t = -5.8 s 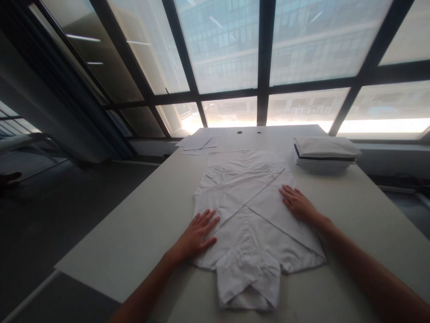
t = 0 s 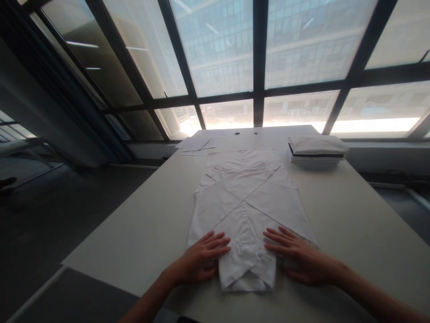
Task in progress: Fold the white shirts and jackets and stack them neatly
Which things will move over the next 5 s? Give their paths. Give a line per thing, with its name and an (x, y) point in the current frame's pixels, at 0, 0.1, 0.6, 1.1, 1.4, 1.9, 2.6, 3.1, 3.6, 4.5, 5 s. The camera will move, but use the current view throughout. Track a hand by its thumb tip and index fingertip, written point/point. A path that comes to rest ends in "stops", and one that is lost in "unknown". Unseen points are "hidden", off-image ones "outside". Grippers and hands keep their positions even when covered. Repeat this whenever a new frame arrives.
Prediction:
white shirt: (246, 210) (246, 210) (245, 200) stops
left hand: (215, 271)/(232, 250) (221, 270)/(234, 255) (224, 234)/(222, 247) (228, 228)/(223, 236) (223, 228)/(221, 220) (251, 237)/(256, 220) (245, 235)/(247, 215) (240, 234)/(239, 214) (234, 225)/(236, 209) (242, 235)/(248, 219) (244, 239)/(249, 220)
right hand: (288, 269)/(266, 246) (282, 269)/(262, 251) (265, 233)/(271, 243) (267, 231)/(264, 216) (269, 237)/(264, 218) (247, 230)/(236, 210) (245, 249)/(247, 221) (246, 248)/(249, 222) (239, 260)/(238, 229) (249, 241)/(243, 222) (246, 245)/(246, 221)

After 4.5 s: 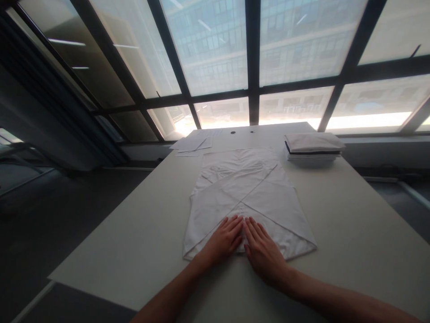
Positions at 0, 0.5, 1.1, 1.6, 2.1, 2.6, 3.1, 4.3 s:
white shirt: (243, 201) (243, 201) (244, 202) (244, 203) (243, 207) (241, 207) (240, 208) (228, 212)
right hand: (248, 244)/(242, 224) (245, 248)/(244, 224) (249, 251)/(244, 227) (256, 257)/(247, 234) (267, 235)/(256, 228) (312, 215)/(310, 206) (301, 215)/(298, 216) (259, 223)/(252, 203)

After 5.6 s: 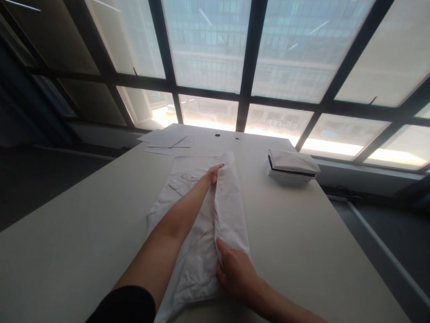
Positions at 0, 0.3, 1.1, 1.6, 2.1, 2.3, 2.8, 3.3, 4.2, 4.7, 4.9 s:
right hand: (223, 268)/(217, 240) (222, 276)/(216, 240) (225, 287)/(212, 271) (252, 242)/(247, 236) (260, 295)/(251, 297) (261, 300)/(252, 305) (234, 264)/(227, 241) (235, 262)/(228, 237) stops

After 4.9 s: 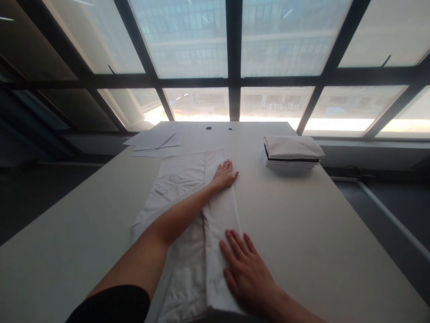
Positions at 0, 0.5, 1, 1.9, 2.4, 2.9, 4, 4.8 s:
white shirt: (192, 226) (194, 224) (193, 223) (193, 235) (219, 241) (222, 241) (226, 237) (229, 237)
left hand: (238, 172)/(231, 163) (231, 157)/(226, 151) (226, 178)/(224, 170) (226, 194)/(225, 183) (235, 200)/(222, 187) (257, 209)/(263, 194) (235, 194)/(234, 181) (171, 190)/(171, 180)

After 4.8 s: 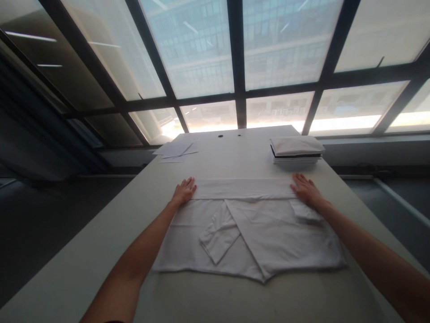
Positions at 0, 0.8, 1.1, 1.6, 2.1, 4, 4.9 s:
white shirt: (246, 223) (245, 224) (245, 226) (245, 225) (246, 206) stops
left hand: (195, 186)/(194, 179) (162, 261)/(168, 237) (156, 268)/(164, 247) (156, 254)/(161, 253) (172, 209)/(172, 212) (236, 221)/(238, 206) (229, 217)/(229, 203)
right hand: (293, 184)/(294, 176) (325, 248)/(314, 233) (333, 266)/(320, 244) (333, 256)/(326, 252) (315, 207)/(316, 210) (304, 200)/(310, 203) (306, 202)/(308, 202)

